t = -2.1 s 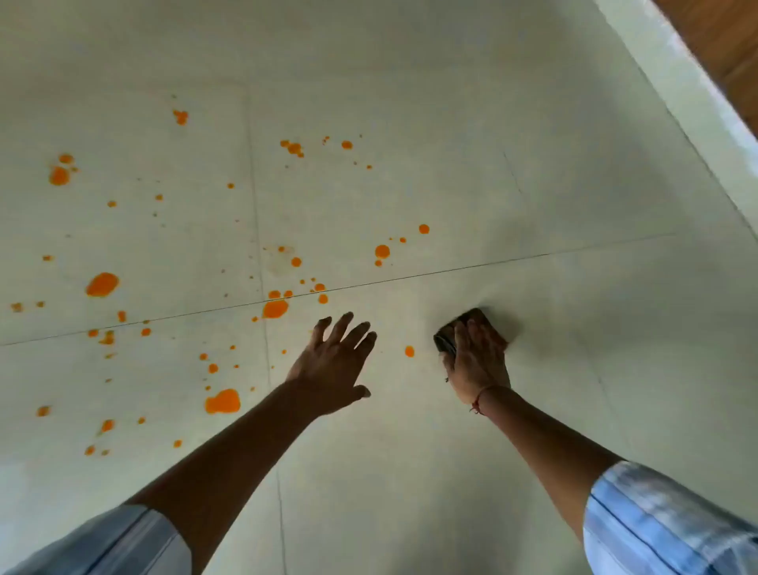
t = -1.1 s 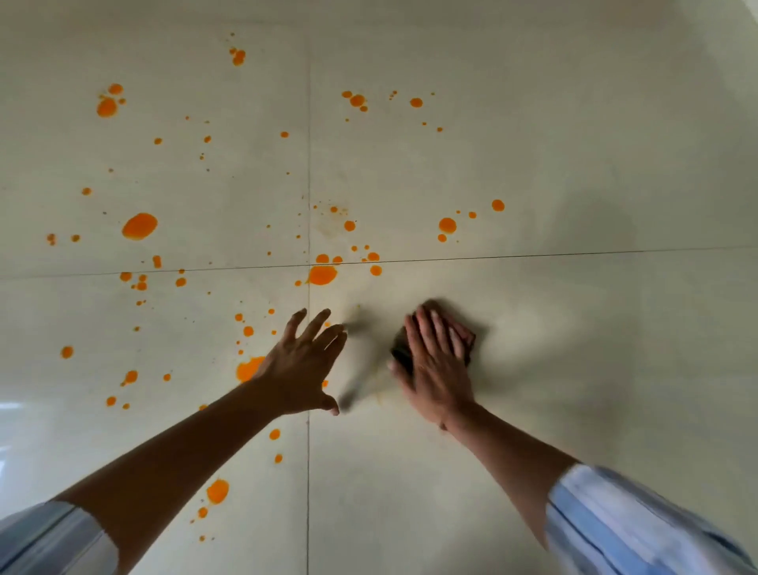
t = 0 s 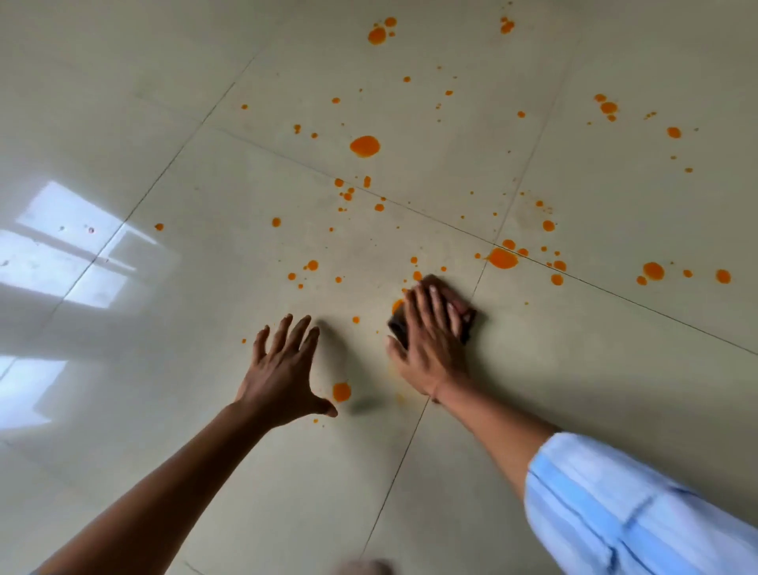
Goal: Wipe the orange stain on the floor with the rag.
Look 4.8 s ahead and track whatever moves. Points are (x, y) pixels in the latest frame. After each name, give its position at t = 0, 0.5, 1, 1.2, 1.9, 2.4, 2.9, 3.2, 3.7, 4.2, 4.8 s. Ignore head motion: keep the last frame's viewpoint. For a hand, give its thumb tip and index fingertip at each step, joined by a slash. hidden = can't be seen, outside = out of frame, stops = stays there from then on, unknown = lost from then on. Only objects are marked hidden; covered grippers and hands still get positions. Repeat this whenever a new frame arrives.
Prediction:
dark brown rag: (432, 317) (365, 386) (401, 380) (333, 413) (344, 384) (371, 374) (290, 315) (269, 335) (249, 406) (329, 319) (298, 278)
left hand: (339, 409)/(313, 320) (290, 442)/(259, 350) (280, 443)/(210, 372) (280, 441)/(213, 369) (279, 443)/(218, 365) (245, 422)/(193, 340) (241, 422)/(187, 334) (217, 436)/(169, 345) (213, 434)/(156, 372) (258, 381)/(215, 303) (268, 374)/(230, 293)
right hand: (391, 339)/(412, 293) (335, 427)/(341, 371) (371, 422)/(372, 366) (308, 466)/(305, 405) (320, 427)/(319, 374) (351, 419)/(338, 368) (259, 357)/(260, 307) (249, 379)/(235, 336) (243, 459)/(218, 415) (316, 362)/(303, 321) (284, 321)/(269, 280)

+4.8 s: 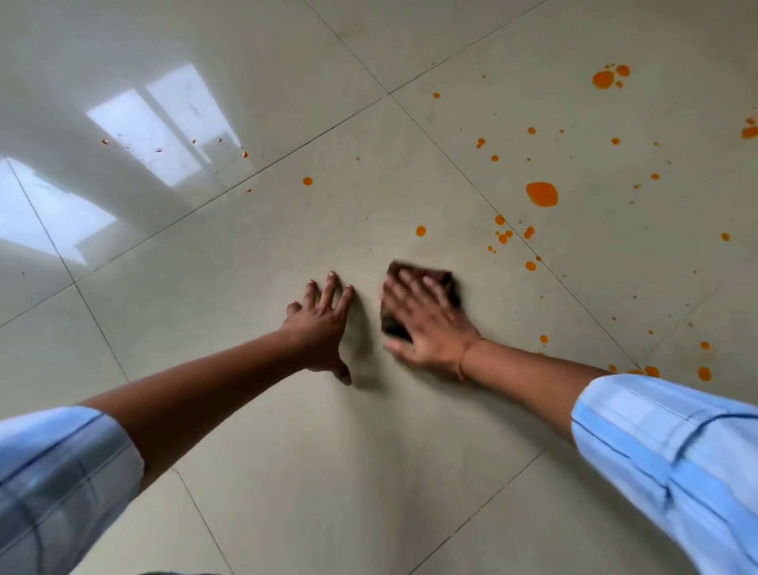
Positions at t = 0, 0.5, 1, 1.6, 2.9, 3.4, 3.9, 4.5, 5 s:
dark brown rag: (419, 300) (450, 302) (416, 225) (384, 204) (213, 152) (152, 159) (131, 134) (181, 182) (154, 157)
left hand: (350, 381)/(346, 282) (348, 377)/(350, 278) (333, 334)/(334, 246) (275, 292)/(263, 209) (181, 262)/(123, 200) (182, 264)/(122, 199) (180, 262)/(120, 199) (178, 258)/(103, 203) (168, 244)/(77, 213)
right hand: (387, 337)/(387, 287) (417, 347)/(416, 292) (372, 259)/(389, 210) (340, 225)/(361, 187) (175, 179)/(188, 142) (136, 196)/(124, 169) (111, 157)/(104, 143) (168, 212)/(151, 190) (144, 184)/(124, 163)

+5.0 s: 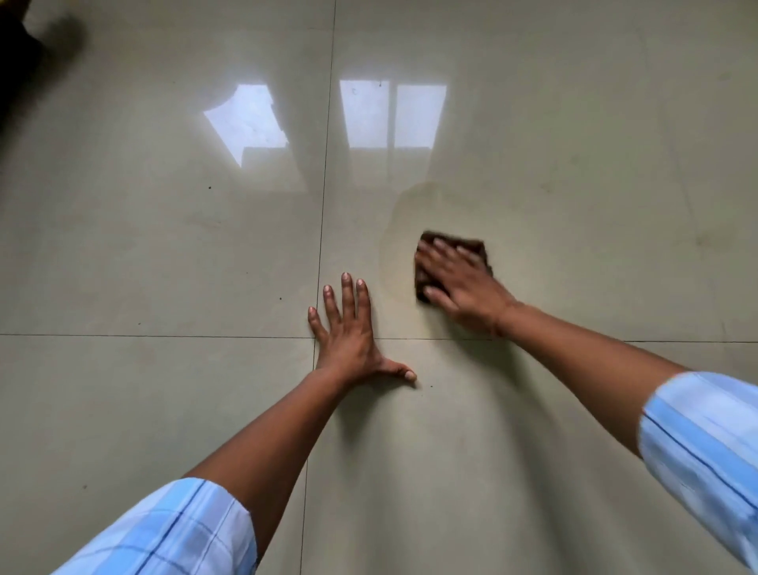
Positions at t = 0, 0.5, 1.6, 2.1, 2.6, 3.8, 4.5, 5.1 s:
dark brown rag: (451, 267) (425, 283) (688, 419) (737, 358) outside outside outside outside
left hand: (422, 376)/(356, 278) (417, 371)/(355, 276) (553, 453)/(587, 344) (645, 396)/(685, 304) (682, 364)/(742, 294) (720, 399)/outside (738, 445)/outside (744, 506)/outside
right hand: (426, 286)/(419, 250) (389, 307)/(397, 267) (639, 422)/(656, 379) (685, 356)/(711, 320) outside outside outside outside

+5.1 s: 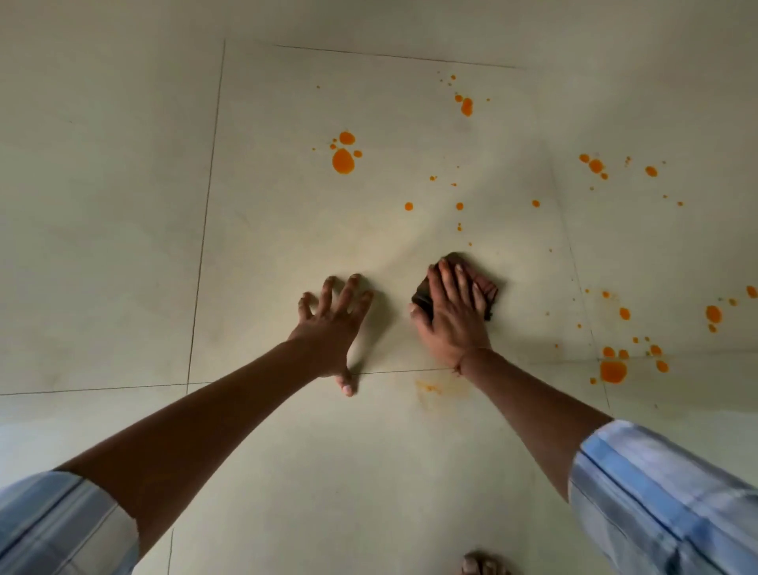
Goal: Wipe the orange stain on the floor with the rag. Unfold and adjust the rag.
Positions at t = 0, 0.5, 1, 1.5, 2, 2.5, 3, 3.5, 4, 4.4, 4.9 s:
dark brown rag: (456, 292) (470, 381) (516, 369) (465, 379) (566, 454) (649, 410) (572, 361) (577, 423) (590, 394) (614, 397) (610, 406)
left hand: (348, 395)/(364, 288) (372, 397)/(397, 296) (375, 399)/(400, 296) (374, 396)/(399, 298) (456, 413)/(503, 332) (485, 416)/(521, 326) (467, 407)/(516, 316) (470, 408)/(512, 308) (470, 407)/(512, 308) (471, 408)/(512, 313) (475, 406)/(506, 340)
right hand: (413, 310)/(431, 271) (429, 416)/(441, 363) (475, 378)/(496, 338) (419, 399)/(443, 352) (521, 466)/(542, 423) (609, 378)/(644, 375) (529, 362)/(551, 333) (535, 435)/(551, 392) (592, 400)/(587, 382) (675, 375)/(657, 373) (646, 455)/(623, 434)

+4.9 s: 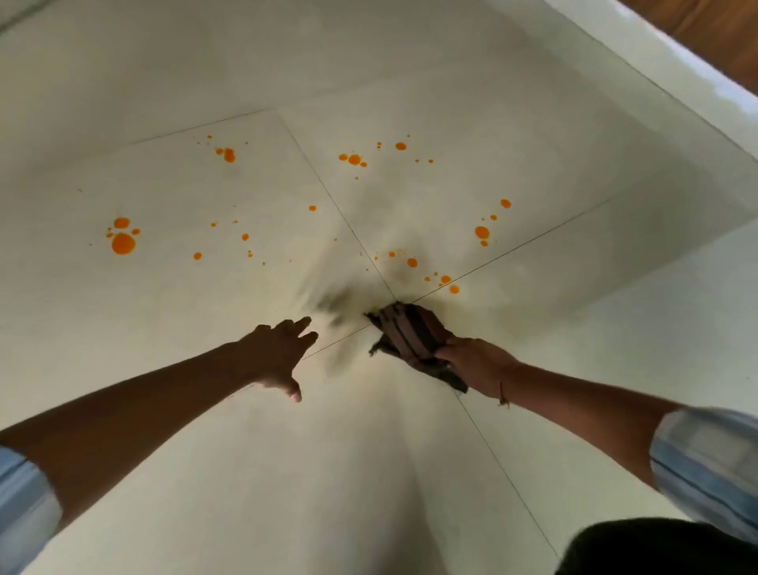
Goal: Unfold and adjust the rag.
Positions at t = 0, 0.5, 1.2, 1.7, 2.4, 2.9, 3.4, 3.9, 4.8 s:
dark brown rag: (415, 340) (409, 334) (387, 303) (349, 231) (311, 203) (355, 223) (399, 224) (389, 232) (451, 270)
left hand: (296, 395)/(313, 328) (355, 350)/(342, 295) (380, 265)/(381, 270) (339, 194)/(345, 205) (293, 180)/(315, 173) (336, 208)/(352, 171) (390, 240)/(407, 221) (384, 206)/(389, 213) (365, 314)/(350, 277)
right hand: (449, 364)/(435, 357) (398, 324)/(390, 317) (379, 311)/(399, 284) (390, 225)/(382, 228) (353, 185)/(354, 184) (367, 189)/(366, 187) (394, 202)/(378, 202) (390, 213)/(396, 212) (449, 313)/(450, 306)

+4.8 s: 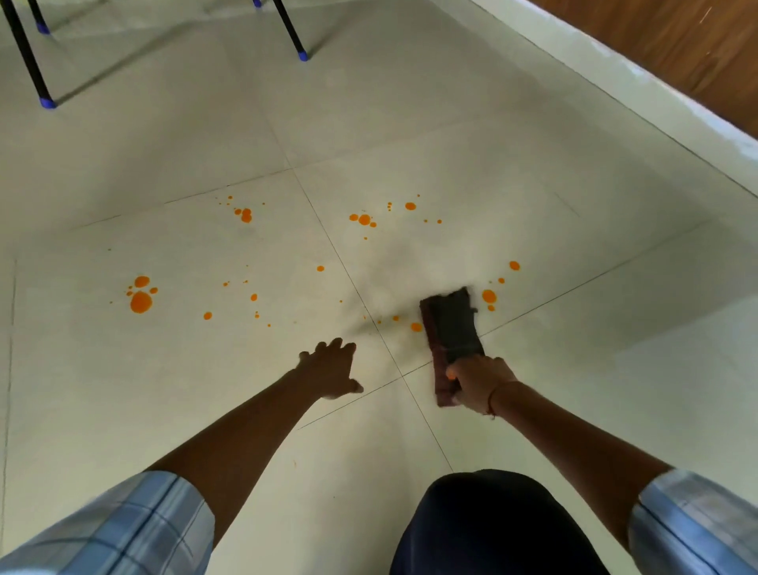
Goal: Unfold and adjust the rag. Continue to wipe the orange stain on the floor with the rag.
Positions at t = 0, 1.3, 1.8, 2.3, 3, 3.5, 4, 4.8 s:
dark brown rag: (452, 343) (310, 314) (182, 358) (182, 331) (146, 274) (105, 330) (153, 390) (163, 405)
left hand: (362, 385)/(350, 344) (204, 426)/(179, 352) (134, 440)/(98, 359) (121, 434)/(84, 354) (83, 379)/(60, 358) (62, 377)/(49, 352) (64, 386)/(52, 360) (32, 425)/(8, 409)
right hand: (449, 388)/(450, 380) (268, 328)/(295, 287) (146, 375)/(169, 330) (154, 353)/(166, 313) (113, 288)/(127, 254) (78, 350)/(83, 314) (143, 418)/(124, 383) (156, 436)/(133, 401)

